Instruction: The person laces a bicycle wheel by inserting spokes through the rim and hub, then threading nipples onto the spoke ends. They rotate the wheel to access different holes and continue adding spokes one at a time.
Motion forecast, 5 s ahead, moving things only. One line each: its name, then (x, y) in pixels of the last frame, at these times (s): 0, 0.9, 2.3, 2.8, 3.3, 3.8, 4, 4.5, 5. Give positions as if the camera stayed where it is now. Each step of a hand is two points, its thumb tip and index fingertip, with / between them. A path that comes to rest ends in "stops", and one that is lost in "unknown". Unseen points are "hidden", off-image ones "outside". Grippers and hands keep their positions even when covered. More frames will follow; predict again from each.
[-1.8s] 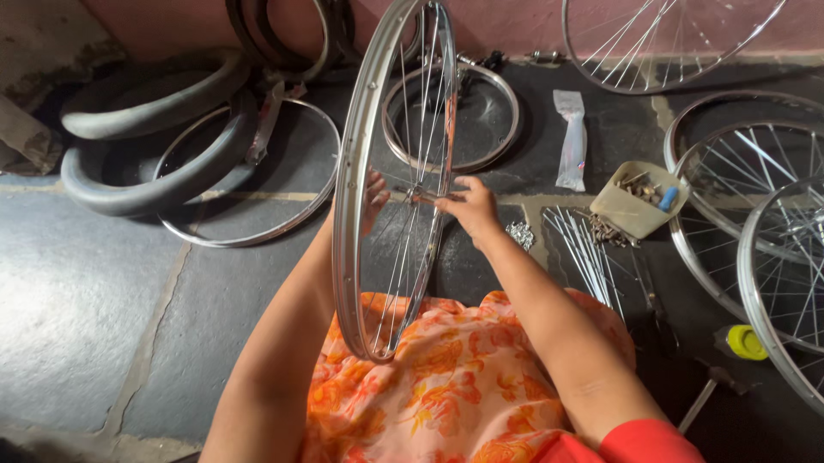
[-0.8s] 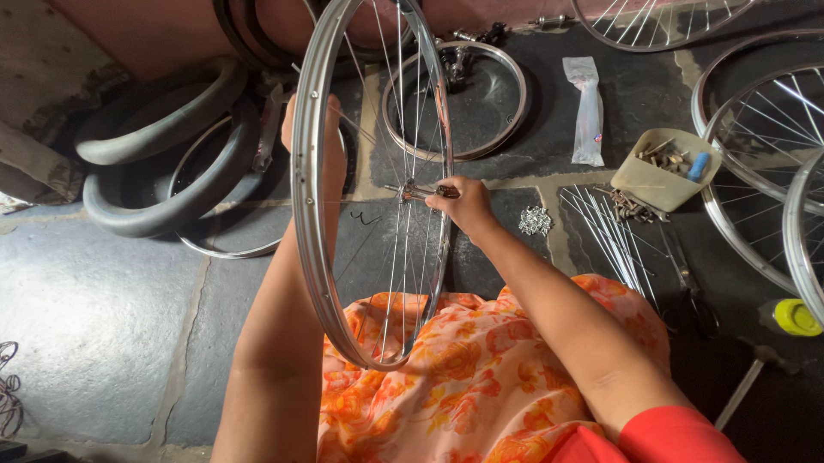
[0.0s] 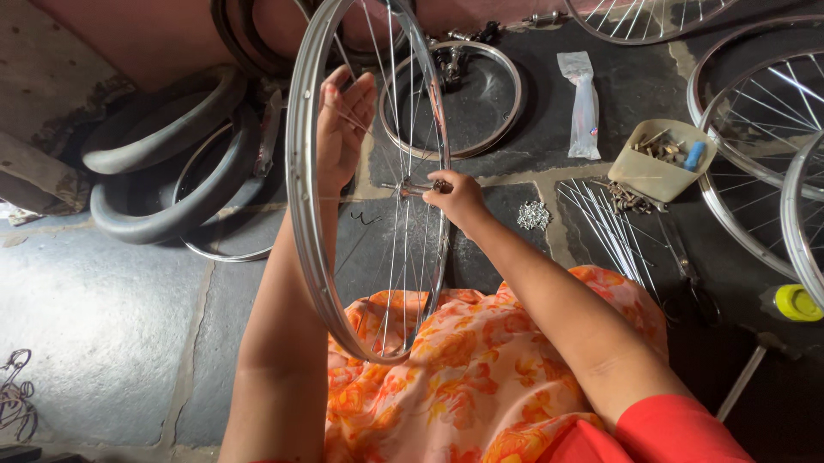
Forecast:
partly laced bicycle wheel: (368, 170) (389, 175) (388, 183) (385, 172) (380, 166) (386, 155) (381, 155) (403, 168) (446, 166)
single metal spoke: (357, 96) (369, 204) (367, 221) (379, 233) (389, 218) (382, 203) (373, 198) hidden hidden
small spoke nipple: hidden hidden hidden hidden hidden hidden (537, 227) (503, 271) hidden
left hand: (330, 93)/(345, 76) (341, 202)/(329, 191) (364, 261)/(362, 220) (361, 280)/(341, 264) (366, 281)/(342, 274) (344, 263)/(329, 248) (322, 253)/(309, 237) (378, 217)/(380, 194) (473, 228)/(498, 212)
right hand: (425, 198)/(429, 180) (441, 180)/(440, 177) (374, 230)/(372, 219) (400, 248)/(390, 209) (553, 232)/(552, 227) (538, 235)/(544, 234) (533, 225)/(539, 223) (515, 257)/(516, 256) (503, 336)/(506, 326)

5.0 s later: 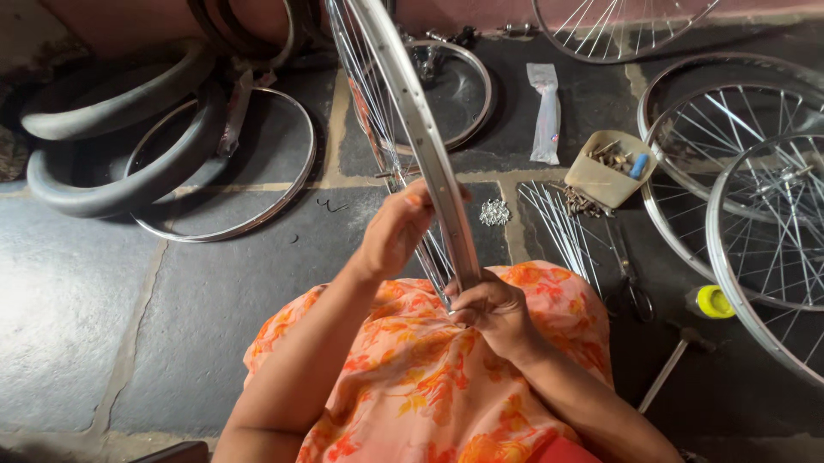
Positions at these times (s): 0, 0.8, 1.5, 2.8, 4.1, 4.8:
left hand: (430, 207)/(455, 194) (456, 193)/(461, 191) (450, 188)/(454, 181) (446, 185)/(451, 179) (449, 185)/(456, 180) (443, 183)/(450, 173)
right hand: (455, 317)/(459, 308) (524, 252)/(527, 248) (463, 188)/(454, 175) (455, 181)/(447, 172) (458, 185)/(448, 174) (450, 201)/(440, 180)

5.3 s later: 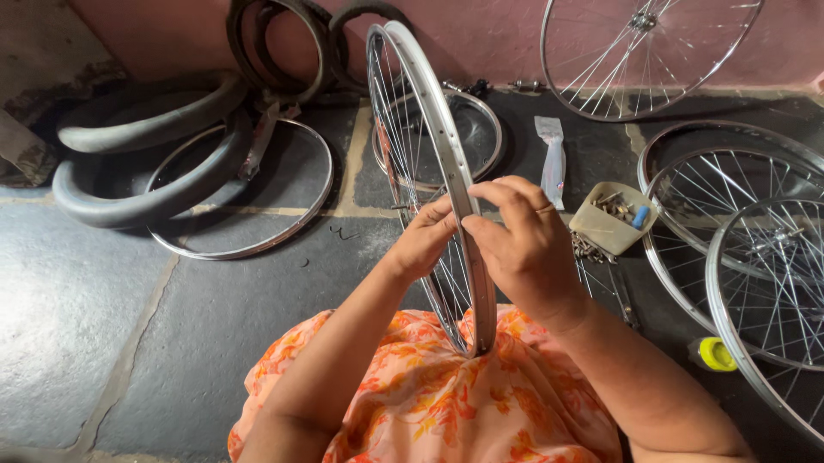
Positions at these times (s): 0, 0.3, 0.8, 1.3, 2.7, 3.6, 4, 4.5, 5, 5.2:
partly laced bicycle wheel: (433, 188) (435, 188) (431, 188) (431, 185) (422, 197) (423, 194) (422, 192) (420, 197) stops
left hand: (462, 213)/(480, 201) (466, 213)/(481, 203) (468, 213)/(483, 201) (460, 219)/(465, 211) (454, 254)/(461, 244) (457, 258)/(467, 257) (451, 279)/(453, 266) (463, 299)/(467, 297) stops
right hand: (476, 227)/(471, 215) (479, 220)/(474, 211) (479, 227)/(470, 214) (468, 222)/(467, 212) (459, 343)/(486, 308) stops

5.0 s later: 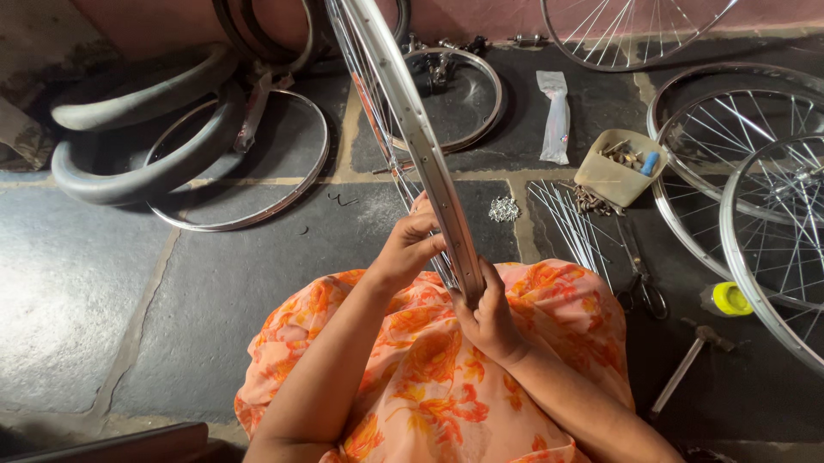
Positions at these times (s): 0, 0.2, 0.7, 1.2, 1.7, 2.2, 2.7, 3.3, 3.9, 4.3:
left hand: (456, 243)/(460, 238) (456, 238)/(463, 243) (438, 206)/(443, 199) (440, 207)/(461, 194) (449, 204)/(449, 199) (452, 196)/(458, 190) (442, 196)/(450, 193) stops
right hand: (454, 295)/(479, 259) (454, 294)/(482, 259) (454, 295)/(478, 257) (456, 296)/(481, 261) (454, 294)/(481, 252) (464, 204)/(465, 195) (458, 212)/(457, 198) (456, 216)/(456, 206) (448, 212)/(453, 204) (457, 222)/(452, 203)

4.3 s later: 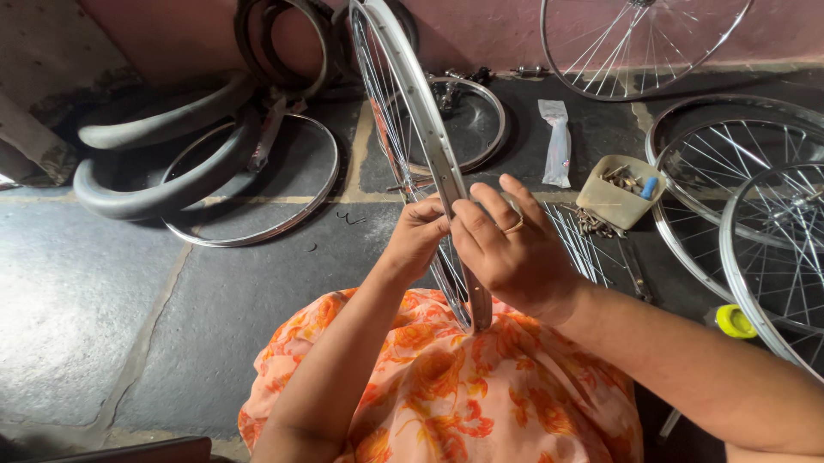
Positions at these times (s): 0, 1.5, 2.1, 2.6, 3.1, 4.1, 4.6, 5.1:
partly laced bicycle wheel: (420, 165) (425, 163) (382, 155) (368, 156) (388, 154) (376, 158) (354, 150) (343, 154)
bunch of loose spokes: (579, 247) (579, 247) (579, 247) (579, 247) (591, 225) (587, 241) stops
single metal spoke: hidden hidden hidden hidden hidden (607, 256) (512, 156) (521, 189)
left hand: (452, 219)/(459, 217) (449, 220)/(460, 212) (396, 203)/(354, 156) (321, 222)/(318, 164) (346, 263)/(343, 210) (329, 216)/(300, 170) (275, 176)/(242, 119) (254, 178)/(233, 125)
right hand: (464, 237)/(460, 219) (460, 230)/(461, 213) (378, 313)/(375, 284) (555, 237)/(561, 228) (576, 290)/(619, 259) (626, 266)/(629, 268) (599, 174)/(594, 176) (556, 192)/(550, 192)

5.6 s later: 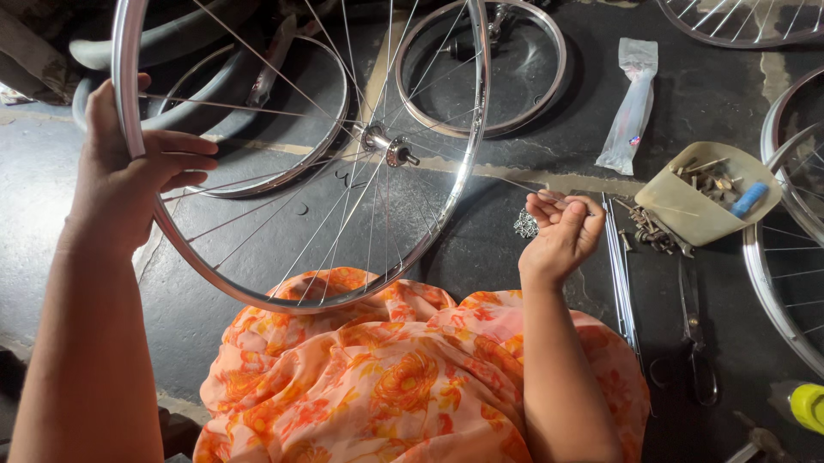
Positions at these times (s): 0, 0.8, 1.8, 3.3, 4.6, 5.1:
partly laced bicycle wheel: (304, 122) (351, 148) (385, 145) (361, 139) (348, 163) (354, 173)
single metal spoke: (509, 181) (421, 170) (348, 170) (310, 111) (341, 178) (331, 184)
left hand: (179, 160)/(143, 88) (275, 278)/(231, 234) (304, 118)/(314, 112) (234, 33)/(237, 27) (237, 289)/(229, 203) (287, 279)/(260, 213)
right hand: (579, 202)/(573, 199) (454, 174)/(503, 170) (441, 185)/(508, 163) (415, 184)/(433, 159) (431, 171)/(427, 160) (389, 179)/(373, 166)

